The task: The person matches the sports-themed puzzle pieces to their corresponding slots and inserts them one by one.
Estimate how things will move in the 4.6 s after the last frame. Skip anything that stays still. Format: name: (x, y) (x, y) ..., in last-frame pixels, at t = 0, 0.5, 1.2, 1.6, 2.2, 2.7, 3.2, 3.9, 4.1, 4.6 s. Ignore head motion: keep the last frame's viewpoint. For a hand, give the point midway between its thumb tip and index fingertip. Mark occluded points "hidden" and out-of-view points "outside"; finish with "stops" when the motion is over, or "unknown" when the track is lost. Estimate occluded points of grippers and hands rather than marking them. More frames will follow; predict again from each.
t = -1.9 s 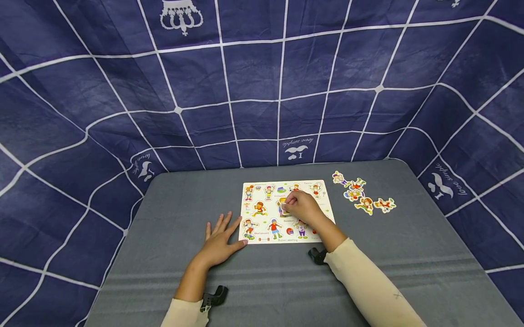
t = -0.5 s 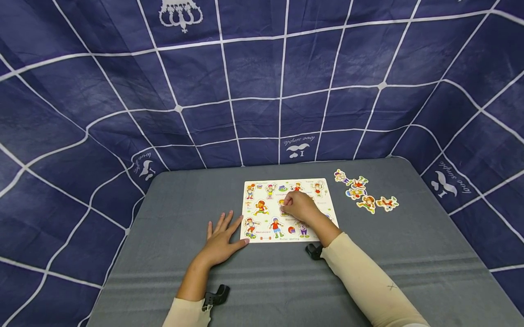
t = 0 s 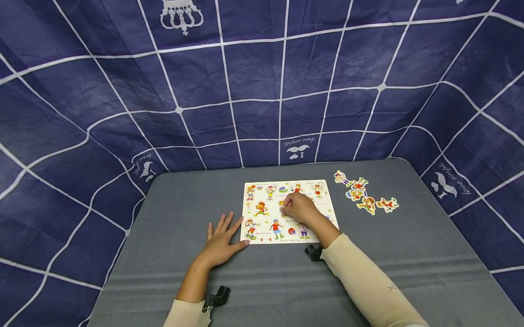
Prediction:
right hand: (281, 211) (281, 212) (284, 200) (297, 191) (315, 183) (328, 180) (339, 180) (343, 181) stops

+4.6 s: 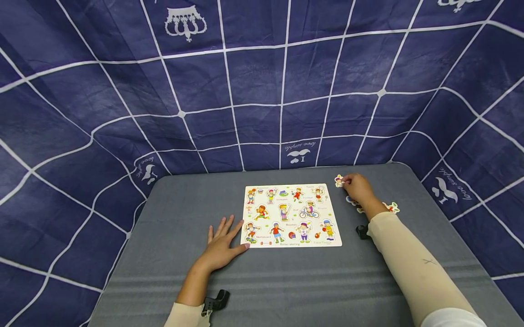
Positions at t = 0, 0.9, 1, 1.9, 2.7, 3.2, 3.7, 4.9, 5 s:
purple-capped baseball player puzzle piece: (341, 182) (342, 181) (342, 181) (327, 192) (316, 210) (311, 223) (306, 229) stops
right hand: (345, 185) (342, 181) (341, 181) (326, 193) (314, 213) (308, 225) (303, 233) stops

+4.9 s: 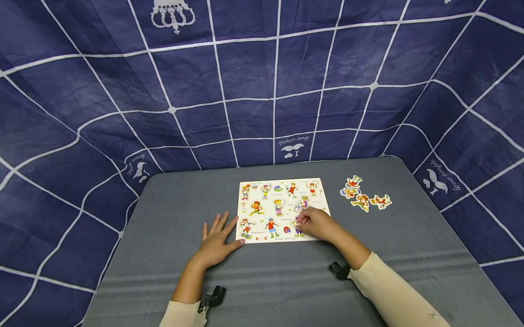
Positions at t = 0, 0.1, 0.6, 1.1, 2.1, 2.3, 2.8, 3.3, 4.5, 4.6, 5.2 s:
right hand: (297, 229) (296, 229) (296, 228) (302, 216) (329, 204) (335, 202) (352, 201) (362, 203) stops

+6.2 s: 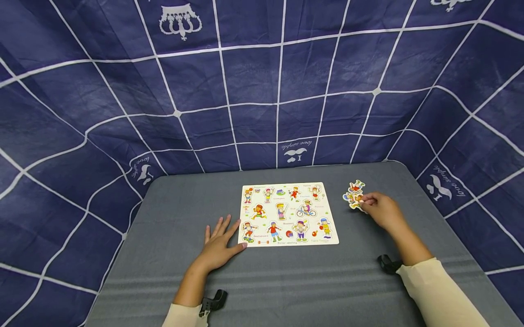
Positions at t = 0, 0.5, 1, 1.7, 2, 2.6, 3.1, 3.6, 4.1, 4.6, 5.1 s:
orange running girl puzzle piece: (359, 203) (351, 202) (338, 202) (316, 204) (306, 207) (288, 210) (278, 213) (266, 213) (261, 212) stops
right hand: (362, 205) (354, 203) (341, 204) (319, 206) (308, 209) (288, 211) (276, 214) (264, 214) (260, 213) (256, 213) (255, 213)

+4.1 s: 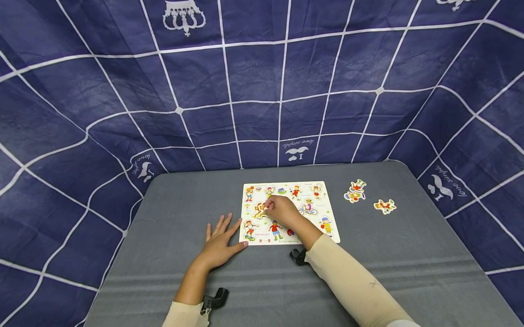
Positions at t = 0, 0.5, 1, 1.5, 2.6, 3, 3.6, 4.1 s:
right hand: (262, 212) (258, 211) (257, 212) (257, 211) (271, 206) (282, 202) (298, 197) (318, 194)

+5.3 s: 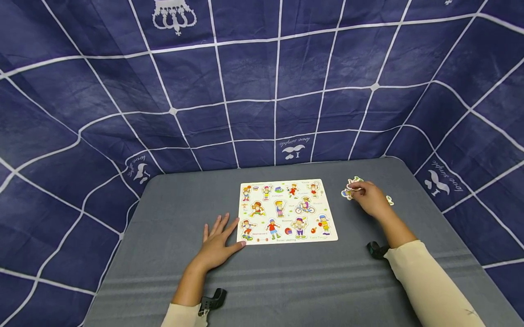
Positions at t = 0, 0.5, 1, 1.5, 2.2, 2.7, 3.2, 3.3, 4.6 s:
blue-capped ball player puzzle piece: (350, 193) (349, 193) (349, 193) (348, 193) (344, 199) (336, 209) (329, 219) (327, 221) (324, 223)
right hand: (351, 191) (352, 192) (352, 195) (352, 195) (345, 201) (336, 210) (329, 221) (327, 223) (324, 226)

